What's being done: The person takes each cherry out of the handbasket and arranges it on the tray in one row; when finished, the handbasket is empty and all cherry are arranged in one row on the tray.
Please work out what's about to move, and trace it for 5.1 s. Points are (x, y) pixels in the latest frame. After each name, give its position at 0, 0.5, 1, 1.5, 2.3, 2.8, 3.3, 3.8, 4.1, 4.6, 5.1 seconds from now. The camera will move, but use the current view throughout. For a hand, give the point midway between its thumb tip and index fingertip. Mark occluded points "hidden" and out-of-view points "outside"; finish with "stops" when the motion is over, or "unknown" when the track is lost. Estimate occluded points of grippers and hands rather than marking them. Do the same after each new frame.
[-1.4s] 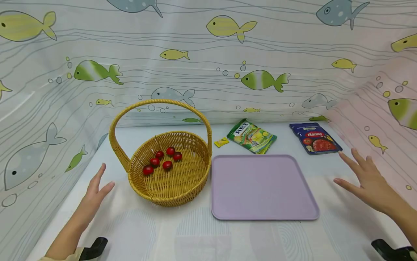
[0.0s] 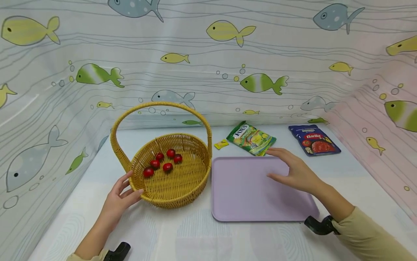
right hand: (264, 164) (246, 164) (225, 163) (204, 163) (175, 164) (157, 163) (151, 157) (161, 165) (162, 165) (163, 171) (162, 170)

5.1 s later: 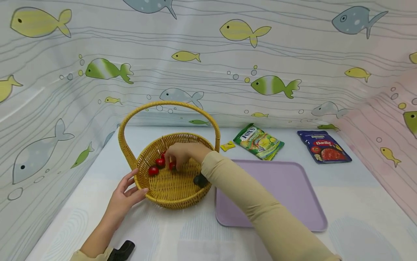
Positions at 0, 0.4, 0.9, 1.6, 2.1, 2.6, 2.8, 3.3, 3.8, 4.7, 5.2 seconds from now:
red cherry: (173, 166) (170, 166) (181, 167) (205, 173) (223, 176) (235, 178) (237, 179) stops
right hand: (168, 169) (166, 169) (176, 170) (201, 176) (218, 180) (230, 182) (232, 182) (232, 186) (232, 184) (212, 170) (189, 166)

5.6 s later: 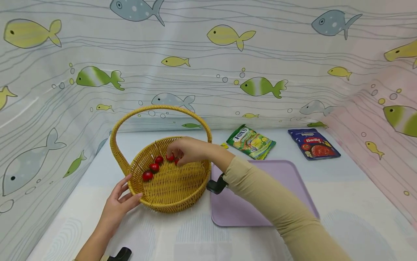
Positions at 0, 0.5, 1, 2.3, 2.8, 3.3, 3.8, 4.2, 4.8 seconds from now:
dark red cherry: (178, 162) (178, 162) (178, 162) (177, 172) (170, 167) (184, 171) (208, 176) (224, 179) (242, 178)
right hand: (168, 163) (162, 155) (173, 161) (173, 176) (167, 171) (179, 176) (204, 183) (220, 184) (238, 182)

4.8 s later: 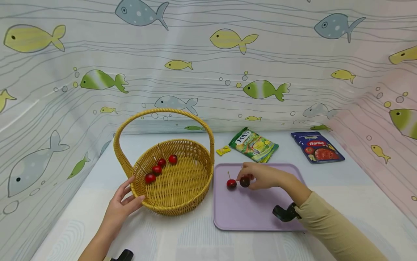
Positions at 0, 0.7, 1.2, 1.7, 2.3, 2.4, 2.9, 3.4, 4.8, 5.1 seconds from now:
red cherry: (173, 159) (173, 159) (173, 159) (173, 159) (173, 159) (173, 159) (173, 159) (173, 159) (173, 170) (173, 172)
right hand: (241, 186) (242, 187) (241, 187) (239, 179) (216, 173) (211, 173) (186, 173) (171, 169) (169, 173) (168, 175)

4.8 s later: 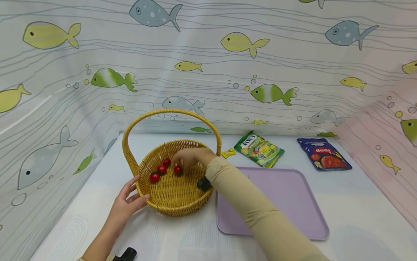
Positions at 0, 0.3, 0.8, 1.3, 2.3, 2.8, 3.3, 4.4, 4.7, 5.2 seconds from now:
red cherry: (178, 170) (178, 172) (176, 169) (179, 173) (226, 180) (250, 183) (261, 185) stops
right hand: (173, 172) (173, 175) (172, 172) (175, 175) (222, 183) (246, 186) (258, 188) (256, 191) (258, 187) (251, 181)

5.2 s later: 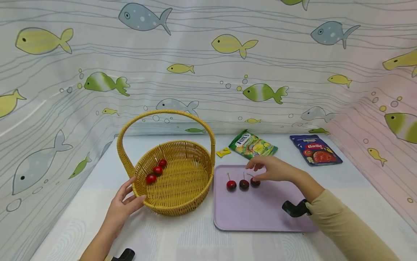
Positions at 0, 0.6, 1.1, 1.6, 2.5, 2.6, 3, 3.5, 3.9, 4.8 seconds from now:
red cherry: (151, 179) (151, 179) (151, 179) (151, 179) (151, 179) (151, 179) (151, 179) (156, 183) (158, 198) (164, 191)
right hand: (246, 176) (221, 174) (200, 177) (179, 175) (154, 175) (153, 175) (151, 180) (153, 181) (158, 190) (160, 195)

